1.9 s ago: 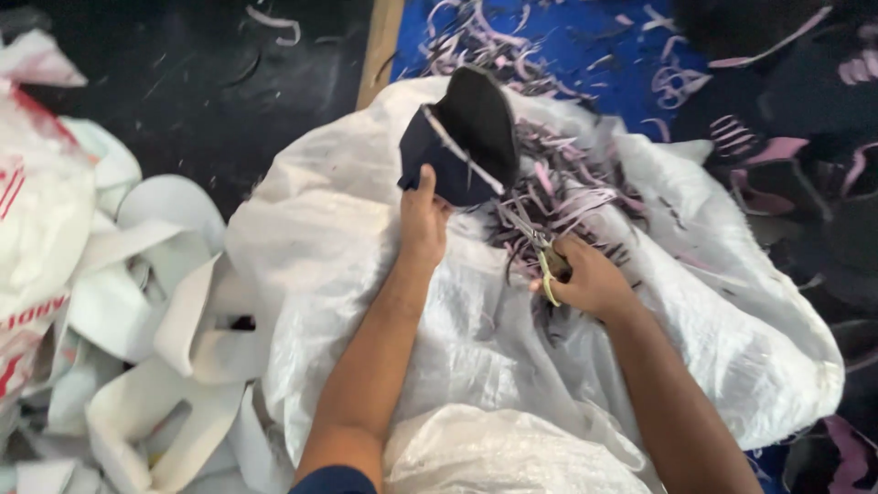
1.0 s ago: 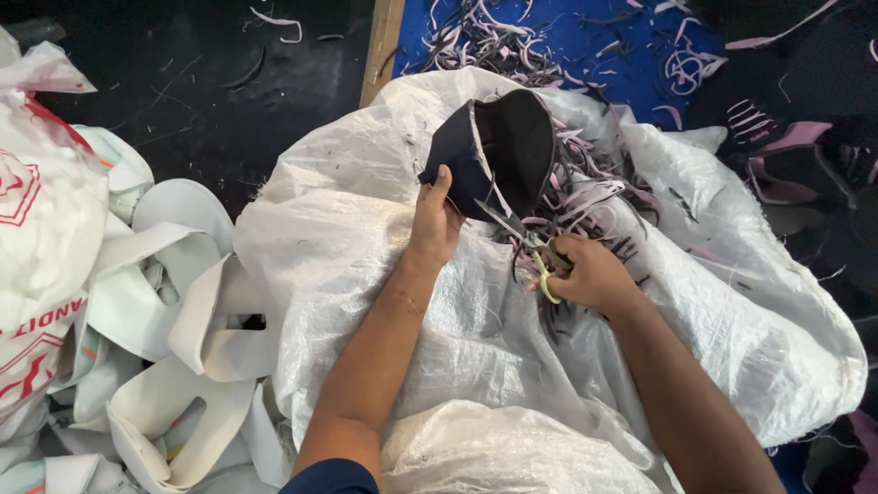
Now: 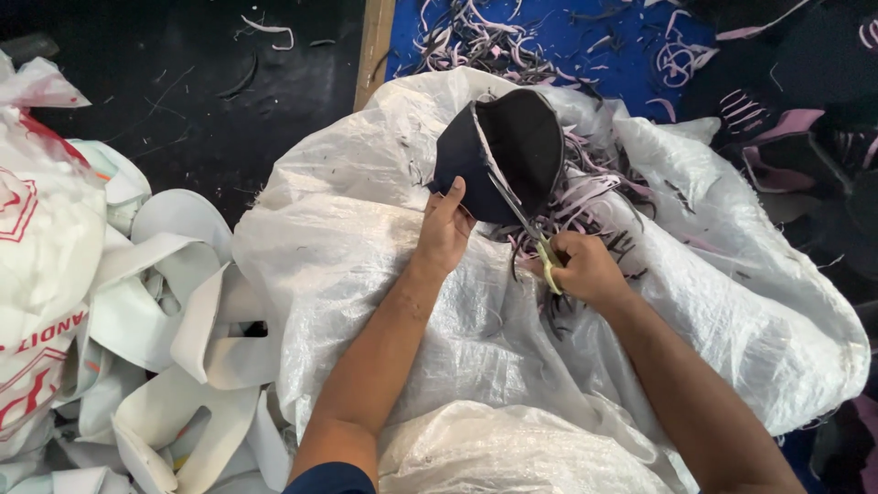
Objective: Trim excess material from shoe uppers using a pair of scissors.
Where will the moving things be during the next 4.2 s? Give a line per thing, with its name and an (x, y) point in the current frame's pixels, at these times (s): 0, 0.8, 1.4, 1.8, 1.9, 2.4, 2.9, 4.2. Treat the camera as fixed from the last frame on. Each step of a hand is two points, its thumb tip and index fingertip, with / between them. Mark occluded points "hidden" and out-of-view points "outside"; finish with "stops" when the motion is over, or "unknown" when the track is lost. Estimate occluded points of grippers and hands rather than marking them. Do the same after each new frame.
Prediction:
navy shoe upper with pink laces and lining: (499, 156) (523, 166) (526, 169) (517, 164) (528, 165) (523, 164) (533, 178) (529, 174)
scissors with yellowish handles: (536, 237) (542, 231) (545, 229) (541, 227) (544, 227) (547, 228) (545, 224) (550, 220)
left hand: (458, 180)/(468, 176) (487, 196)/(487, 182) (496, 205)/(498, 192) (473, 188)/(480, 174) (481, 191)/(484, 175) (481, 191)/(484, 174) (493, 201)/(499, 189) (514, 213)/(517, 187)
right hand: (524, 269)/(550, 264) (531, 262)/(553, 253) (530, 260)/(558, 260) (531, 263)/(560, 253) (529, 263)/(557, 251) (534, 258)/(553, 263) stops

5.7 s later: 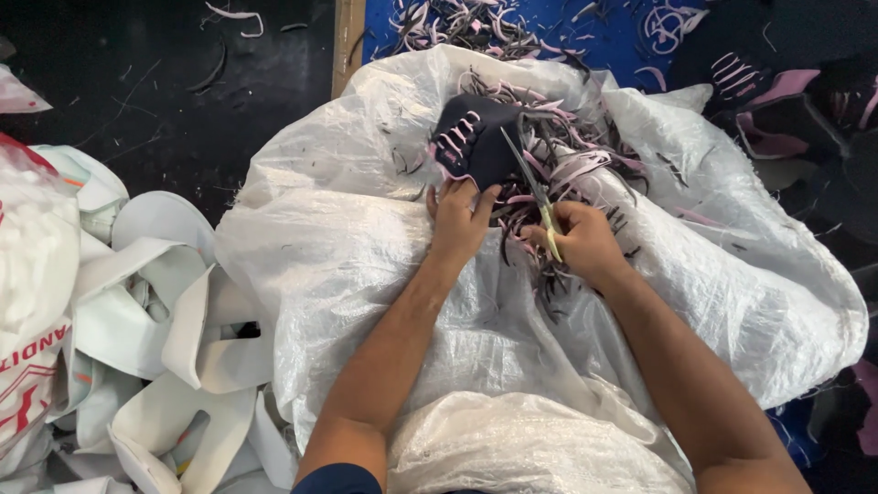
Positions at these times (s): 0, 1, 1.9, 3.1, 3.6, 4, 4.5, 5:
navy shoe upper with pink laces and lining: (477, 140) (461, 139) (459, 143) (459, 143) (480, 147) (477, 148) (489, 150) (485, 144)
scissors with yellowish handles: (542, 202) (553, 234) (553, 231) (552, 231) (566, 217) stops
left hand: (496, 188)/(487, 188) (481, 177)/(470, 181) (488, 194)/(478, 189) (465, 182)/(467, 173) (489, 197)/(491, 188) (482, 197)/(481, 185) (494, 199)/(497, 185) (488, 197)/(489, 186)
right hand: (526, 234)/(547, 235) (541, 269)/(559, 265) (538, 264)/(550, 258) (537, 261)/(547, 257) (551, 244)/(555, 256) stops

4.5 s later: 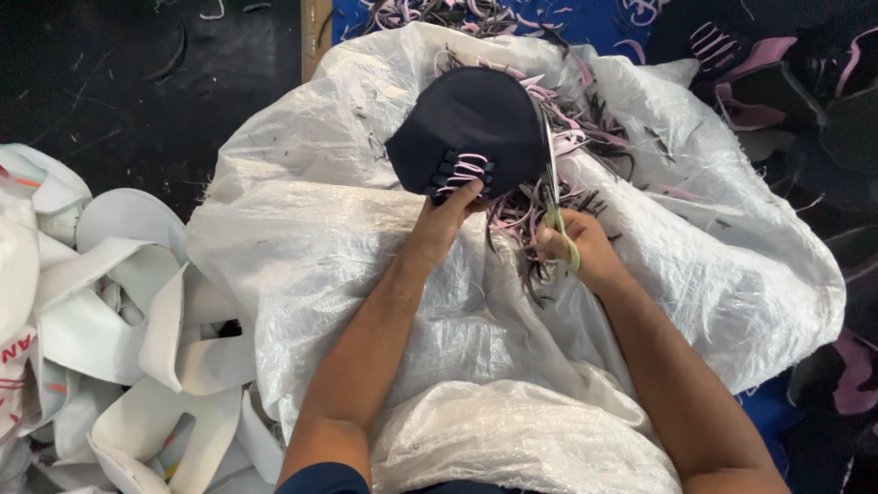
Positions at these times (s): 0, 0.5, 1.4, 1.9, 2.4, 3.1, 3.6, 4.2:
navy shoe upper with pink laces and lining: (469, 133) (465, 126) (481, 139) (481, 137) (477, 140) (486, 147) (485, 152) (428, 110)
left hand: (477, 184)/(479, 170) (470, 182)/(471, 171) (476, 188)/(478, 174) (478, 188)/(480, 174) (468, 194)/(468, 174) (475, 200)/(479, 183) (476, 202)/(481, 186) (417, 171)/(412, 151)
right hand: (541, 233)/(541, 242) (535, 233)/(540, 242) (541, 232)/(546, 240) (541, 228)/(545, 239) (556, 239)/(540, 246) (565, 232)/(549, 245) (572, 233)/(550, 248) (537, 255)/(546, 260)

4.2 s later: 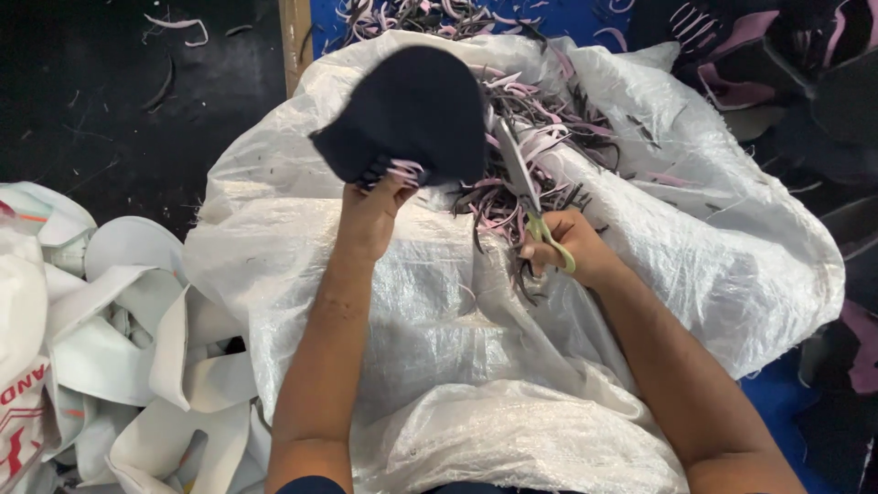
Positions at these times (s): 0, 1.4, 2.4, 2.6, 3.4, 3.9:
navy shoe upper with pink laces and lining: (405, 118) (459, 167) (446, 177) (440, 176) (437, 203) (442, 205)
scissors with yellowish handles: (528, 204) (544, 195) (526, 203) (522, 210) (507, 231) (517, 236)
left hand: (400, 179)/(394, 159) (430, 205)/(434, 185) (402, 180)/(397, 151) (395, 177)/(394, 151) (407, 156)/(409, 153) (418, 161)/(419, 158)
right hand: (524, 252)/(535, 256) (563, 240)/(529, 247) (546, 248)/(524, 253) (520, 250)/(528, 257) (520, 277)/(512, 269) (516, 281)/(525, 263)

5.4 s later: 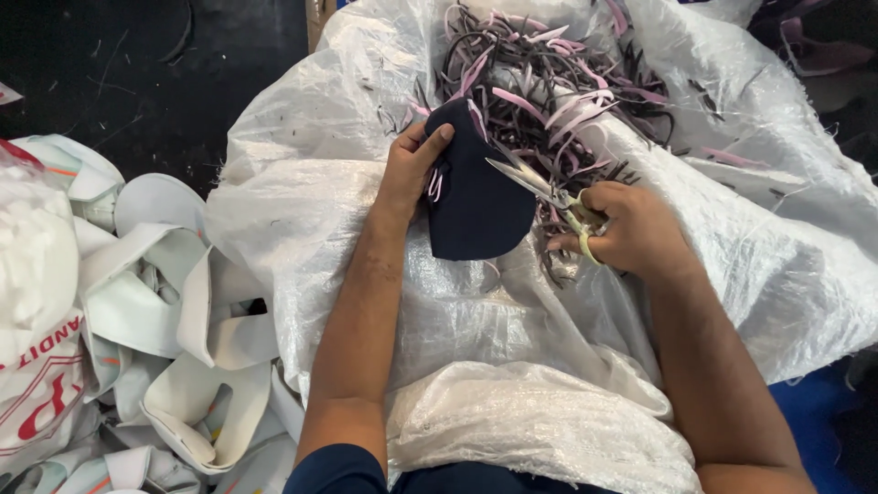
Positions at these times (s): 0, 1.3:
navy shoe upper with pink laces and lining: (476, 184) (426, 167)
scissors with yellowish handles: (558, 200) (553, 177)
left hand: (446, 130)/(455, 126) (335, 118)/(422, 95)
right hand: (554, 251)/(593, 221) (551, 214)/(580, 201)

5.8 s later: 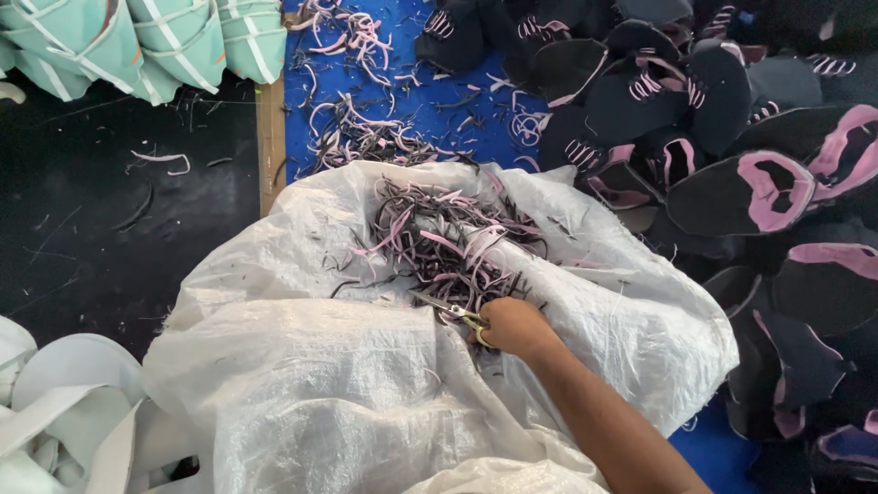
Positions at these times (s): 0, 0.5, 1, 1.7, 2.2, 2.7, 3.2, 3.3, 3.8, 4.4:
scissors with yellowish handles: (458, 313) (466, 308) (476, 308) (481, 297) stops
right hand: (479, 338)/(487, 332) (481, 335)/(496, 325) (497, 331)/(509, 323) (519, 319)/(512, 302) (514, 321)/(515, 304) (526, 316)/(523, 299) (525, 319)/(522, 301) (525, 318)/(522, 301) (521, 322)/(522, 307) (517, 322)/(519, 308)

